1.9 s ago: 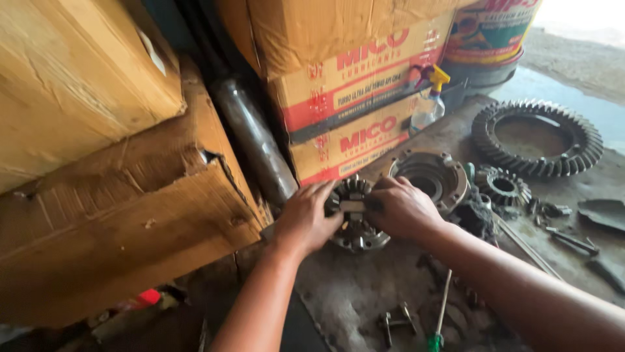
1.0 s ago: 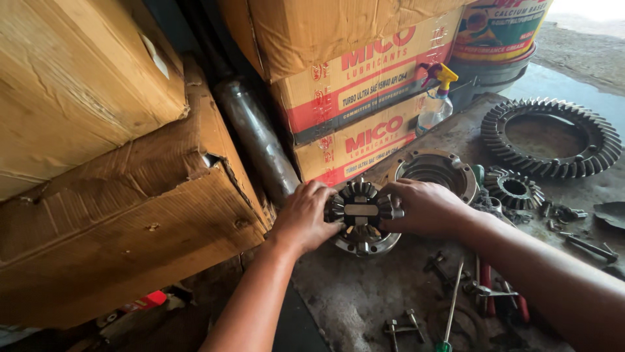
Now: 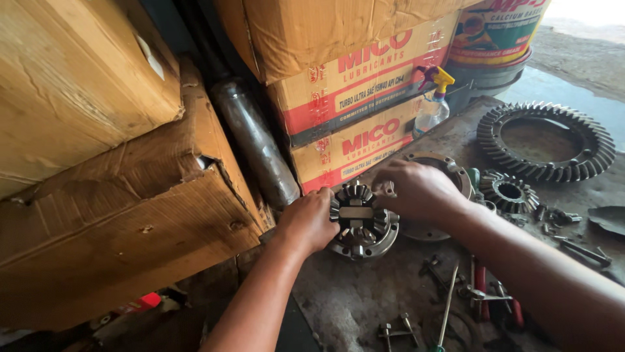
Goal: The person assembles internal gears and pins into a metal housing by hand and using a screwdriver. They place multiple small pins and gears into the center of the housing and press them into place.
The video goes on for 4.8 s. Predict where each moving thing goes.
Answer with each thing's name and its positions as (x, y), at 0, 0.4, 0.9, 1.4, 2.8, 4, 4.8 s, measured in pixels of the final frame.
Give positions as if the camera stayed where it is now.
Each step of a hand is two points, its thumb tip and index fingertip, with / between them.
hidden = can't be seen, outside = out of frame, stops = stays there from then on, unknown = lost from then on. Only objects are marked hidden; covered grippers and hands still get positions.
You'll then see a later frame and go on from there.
cross shaft with small bevel gears: (355, 213) (344, 212) (344, 213) (332, 218) (324, 245) stops
green-handled screwdriver: (442, 333) (442, 333) (442, 333) (442, 333) (411, 237) (375, 241) (333, 206)
left hand: (334, 225)/(323, 201) (334, 222)/(326, 193) (335, 231)/(324, 198) (332, 210)/(322, 199) (313, 221)/(310, 222) (314, 225)/(312, 209) (319, 232)/(318, 214)
right hand: (378, 202)/(379, 189) (345, 225)/(343, 197) (349, 226)/(348, 216) (341, 220)/(337, 210) (411, 268)/(407, 249) (350, 175)/(345, 177) (343, 107)/(339, 142)

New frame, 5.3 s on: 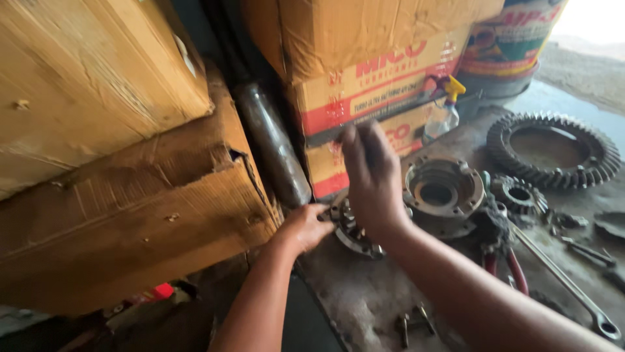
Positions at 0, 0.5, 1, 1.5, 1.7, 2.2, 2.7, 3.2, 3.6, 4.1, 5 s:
cross shaft with small bevel gears: (352, 217) (352, 217) (352, 217) (352, 217) (375, 210) (381, 205) (390, 205) (390, 198) (395, 199) (389, 189) (388, 206)
green-handled screwdriver: hidden hidden hidden (325, 280) (324, 291) (324, 306) (383, 312) (396, 326) stops
left hand: (333, 225)/(329, 208) (335, 225)/(332, 210) (325, 222)/(329, 213) (337, 201)/(327, 186) (359, 223)/(354, 200) (349, 217)/(348, 207) (353, 221)/(349, 213) (353, 218)/(350, 208) (358, 220)/(354, 210) (355, 225)/(356, 215) (375, 222)/(373, 208)
right hand: (348, 129)/(341, 139) (348, 129)/(339, 141) (293, 225)/(303, 244) (283, 350)/(284, 339) (296, 347)/(293, 336) (308, 339)/(300, 335) outside/(354, 348) (381, 221)/(400, 196) (386, 218)/(404, 195) (362, 245)/(360, 228) (332, 278)/(329, 259)

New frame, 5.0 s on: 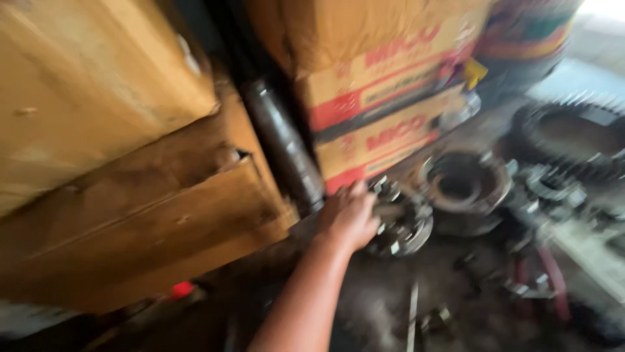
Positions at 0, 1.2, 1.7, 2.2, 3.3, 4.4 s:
cross shaft with small bevel gears: (387, 210) (358, 212) (368, 210) (368, 199) (354, 200) (359, 186)
round metal differential housing half: (394, 223) (364, 222) (369, 221) (371, 211) (356, 211) (368, 199)
green-handled screwdriver: (411, 334) (411, 334) (411, 334) (411, 334) (411, 334) (447, 203)
left hand: (374, 219)/(371, 204) (346, 186)/(327, 181) (329, 183)/(331, 190) (344, 184)/(320, 187) (315, 198)/(310, 205) (375, 201)/(354, 188)
right hand: (328, 282)/(325, 261) (357, 230)/(403, 217) (382, 231)/(417, 214) (397, 246)/(399, 192) (387, 209)/(379, 219) (441, 222)/(440, 215)

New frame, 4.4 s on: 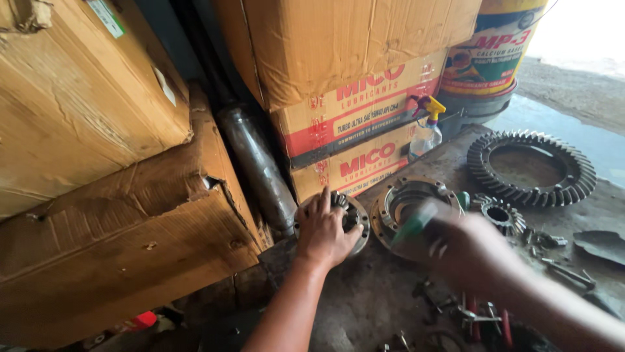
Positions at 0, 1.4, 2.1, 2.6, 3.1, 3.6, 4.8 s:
green-handled screwdriver: (406, 233) (396, 195) (401, 195) (390, 194) (393, 219) (404, 216) (435, 207)
left hand: (361, 227)/(342, 214) (349, 229)/(349, 215) (341, 228)/(348, 218) (344, 225)/(348, 215) (344, 227)/(349, 215) (346, 225)/(345, 212) (368, 221)/(343, 210)
right hand: (419, 248)/(419, 241) (401, 191)/(404, 187) (405, 176)/(415, 191) (377, 187)/(396, 202) (379, 211)/(393, 217) (396, 237)/(402, 235) (435, 196)/(433, 200)

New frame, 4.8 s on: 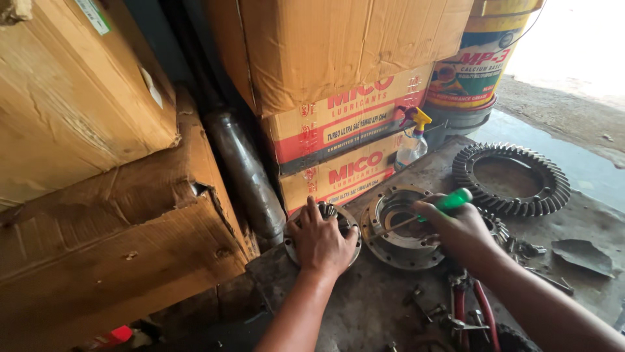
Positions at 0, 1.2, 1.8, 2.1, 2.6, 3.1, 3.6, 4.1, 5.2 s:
cross shaft with small bevel gears: (330, 221) (322, 237) (317, 237) (318, 233) (320, 230) (329, 243) (327, 241) (324, 238) (339, 240)
round metal differential housing half: (330, 237) (323, 248) (315, 249) (336, 255) stops
green-handled screwdriver: (422, 215) (384, 226) (384, 323) stops
left hand: (356, 229)/(331, 218) (312, 234)/(295, 217) (311, 236)/(298, 216) (315, 238)/(294, 210) (312, 238)/(301, 210) (318, 259)/(310, 218) (318, 257)/(310, 217) (319, 249)/(306, 218) (333, 236)/(330, 210)
right hand: (422, 204)/(420, 208) (362, 230)/(369, 222) (364, 310)/(381, 292) (344, 255)/(341, 212) (340, 253)/(346, 214) (354, 257)/(348, 232) (346, 250)/(342, 236) (349, 245)/(342, 225) (374, 309)/(380, 295)

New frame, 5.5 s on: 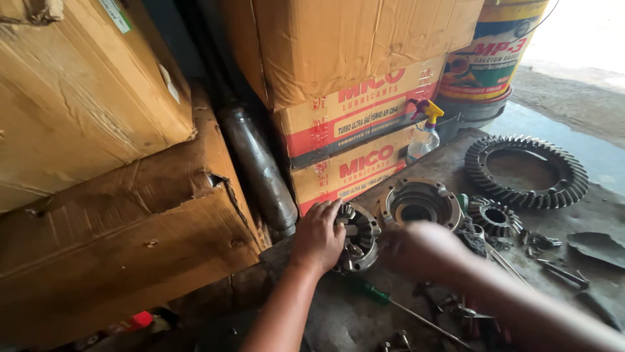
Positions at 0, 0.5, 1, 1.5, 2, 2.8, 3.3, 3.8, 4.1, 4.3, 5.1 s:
cross shaft with small bevel gears: (350, 230) (352, 231) (352, 231) (352, 231) (352, 231) (352, 231) (352, 231) (356, 227) (361, 223) (353, 224) (344, 221)
green-handled screwdriver: (394, 302) (386, 306) (423, 235) (424, 228) (432, 257) (409, 289) (404, 290) (418, 287) (418, 290) (410, 282) (435, 290)
left hand: (342, 222)/(338, 198) (364, 255)/(339, 199) (359, 282)/(351, 217) (363, 272)/(345, 207) (363, 276)/(346, 210) (354, 279)/(342, 214) (361, 274)/(342, 211) (352, 230)/(327, 198) (355, 229)/(334, 192) (345, 224)/(327, 190) (330, 220)/(315, 215)
right hand: (382, 251)/(384, 241) (376, 313)/(380, 287) (413, 216)/(415, 210) (433, 198)/(425, 209) (432, 266)/(423, 250) (405, 304)/(408, 290) (408, 301)/(413, 290) (418, 306)/(418, 289) (419, 308)/(420, 290) (409, 294)/(414, 280) (441, 307)/(439, 302)

